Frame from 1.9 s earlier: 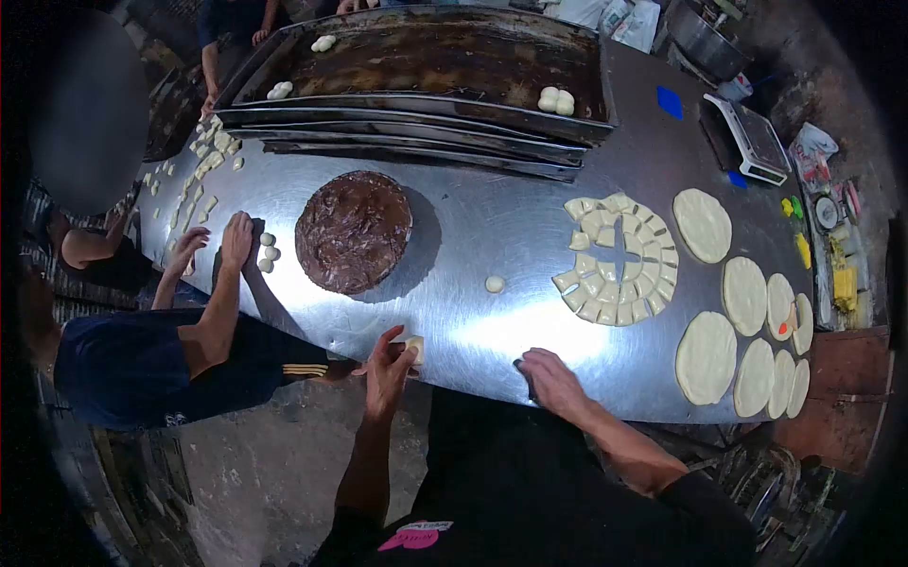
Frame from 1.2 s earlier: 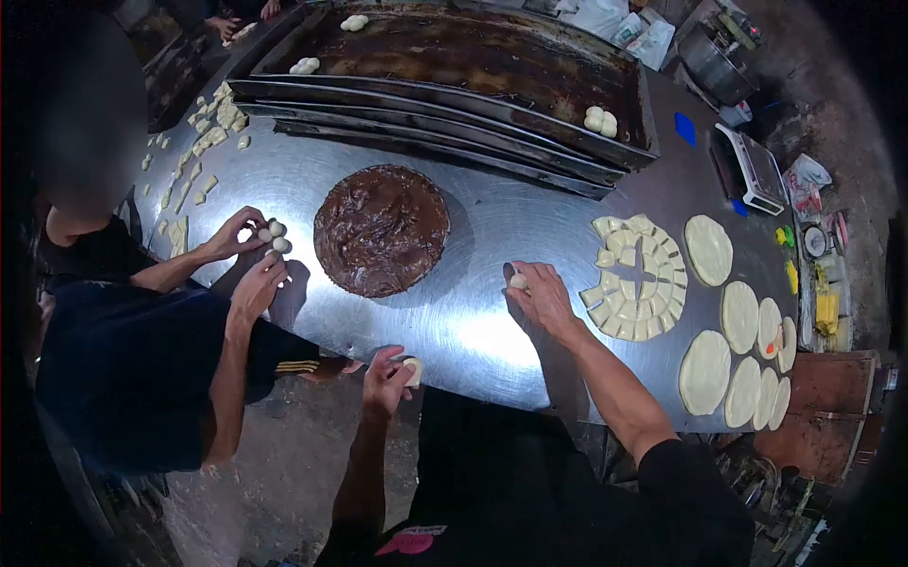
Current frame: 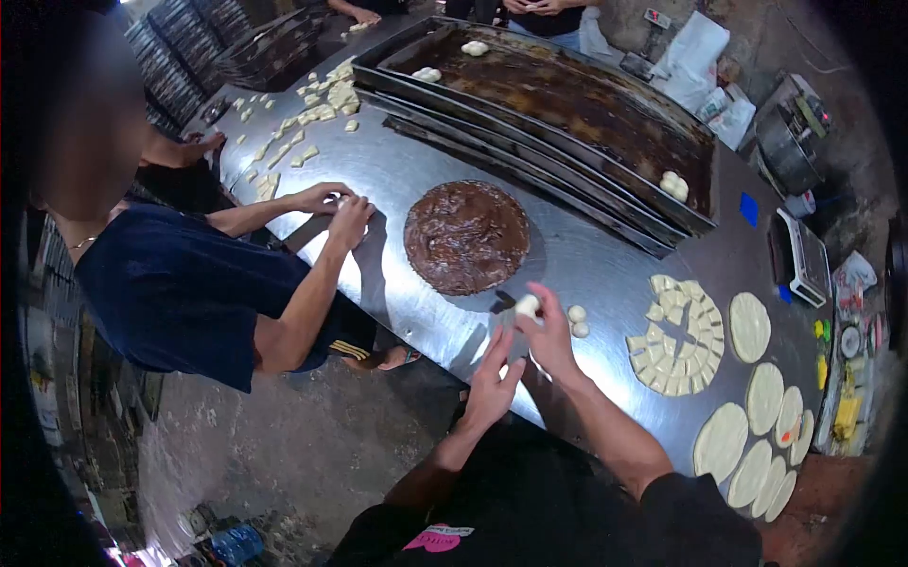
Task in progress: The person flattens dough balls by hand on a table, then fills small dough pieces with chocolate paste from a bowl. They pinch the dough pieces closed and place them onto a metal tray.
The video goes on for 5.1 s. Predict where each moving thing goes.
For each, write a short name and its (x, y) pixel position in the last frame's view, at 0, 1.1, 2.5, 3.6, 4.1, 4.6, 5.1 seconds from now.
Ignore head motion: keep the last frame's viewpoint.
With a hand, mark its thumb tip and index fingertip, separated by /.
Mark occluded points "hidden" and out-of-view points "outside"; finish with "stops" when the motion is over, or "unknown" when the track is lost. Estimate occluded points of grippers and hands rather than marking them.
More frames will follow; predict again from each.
small dough piece: (526, 306) (535, 354) (647, 424) (634, 406) (615, 367) (595, 328) (595, 328)
small dough piece: hidden hidden hidden (527, 373) (542, 361) (608, 364) (476, 262)
left hand: (517, 359)/(511, 333) (523, 356)/(522, 347) (636, 342)/(639, 330) (534, 370)/(526, 357) (543, 358)/(542, 352) (595, 359)/(608, 347) (479, 356)/(477, 334)
right hand: (525, 312)/(531, 286) (546, 370)/(544, 345) (641, 445)/(645, 438) (638, 410)/(651, 393) (588, 348)/(598, 321) (615, 366)/(613, 341) (486, 284)/(471, 255)

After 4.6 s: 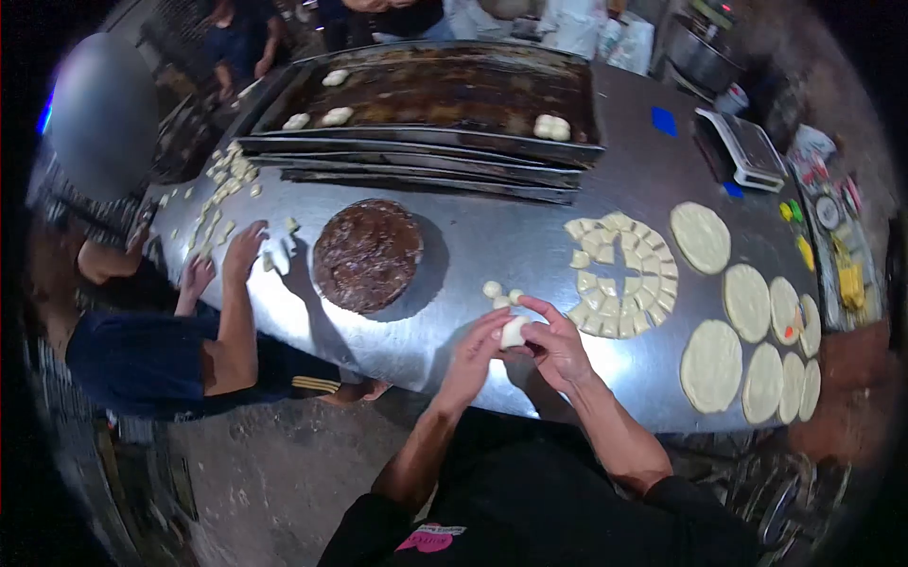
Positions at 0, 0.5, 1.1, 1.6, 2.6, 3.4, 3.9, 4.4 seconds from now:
small dough piece: (514, 332) (318, 276) (359, 307) (465, 348) (489, 308) hidden hidden hidden
small dough piece: hidden hidden hidden hidden hidden (558, 356) (513, 364) (513, 364)
left hand: (496, 331)/(509, 315) (398, 361)/(392, 342) (401, 331)/(406, 325) (467, 349)/(467, 336) (499, 336)/(504, 322) (554, 355)/(548, 339) (497, 343)/(492, 334) (497, 288)/(494, 264)
right hand: (518, 332)/(512, 307) (381, 294)/(358, 273) (420, 323)/(406, 306) (487, 347)/(481, 330) (508, 344)/(511, 338) (632, 350)/(633, 348) (600, 387)/(601, 387) (598, 368)/(604, 350)

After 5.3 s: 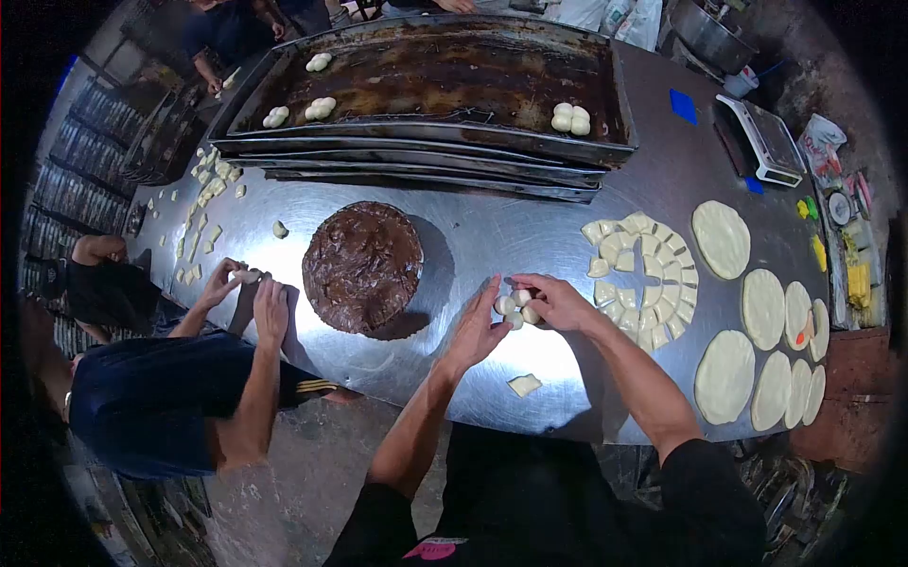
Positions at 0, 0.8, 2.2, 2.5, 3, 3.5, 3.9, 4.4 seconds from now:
small round dough ball: (505, 305) hidden hidden hidden (561, 59) stops
small round dough ball: (514, 319) hidden hidden hidden (561, 67) stops
small dough piece: (531, 313) hidden hidden hidden (577, 69) stops
small dough piece: (521, 296) hidden hidden hidden (576, 60) stops
small dough piece: (525, 384) (525, 384) (426, 373) (431, 375) (535, 320) (479, 348) (360, 306) (399, 357)
left hand: (510, 326)/(495, 275) (511, 362)/(504, 327) (422, 365)/(427, 362) (426, 359)/(427, 352) (532, 330)/(530, 314) (480, 379)/(476, 353) (386, 403)/(381, 386) (382, 366)/(388, 357)
right hand: (534, 303)/(518, 275) (555, 371)/(566, 326) (562, 62)/(565, 56) (545, 56)/(556, 43) (540, 327)/(534, 306) (492, 349)/(492, 320) (370, 329)/(347, 316) (401, 359)/(386, 342)

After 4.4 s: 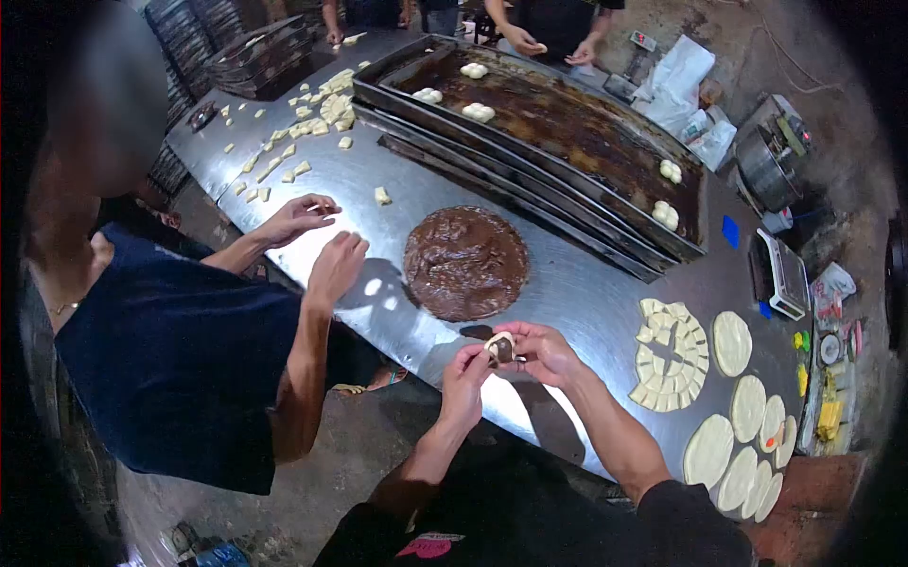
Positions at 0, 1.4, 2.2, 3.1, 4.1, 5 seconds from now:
small dough piece: (499, 349) (550, 369) hidden (594, 345) stops
small dough piece: hidden hidden (628, 388) (524, 385) (562, 350) (520, 360)
left hand: (484, 352)/(487, 347) (546, 373)/(556, 361) (628, 381)/(628, 372) (529, 383)/(526, 374) (554, 396)/(544, 370) (504, 363)/(505, 358)
right hand: (510, 349)/(495, 332) (562, 375)/(568, 376) (653, 414)/(655, 414) (588, 351)/(595, 332) (561, 354)/(564, 330) (537, 365)/(522, 346)

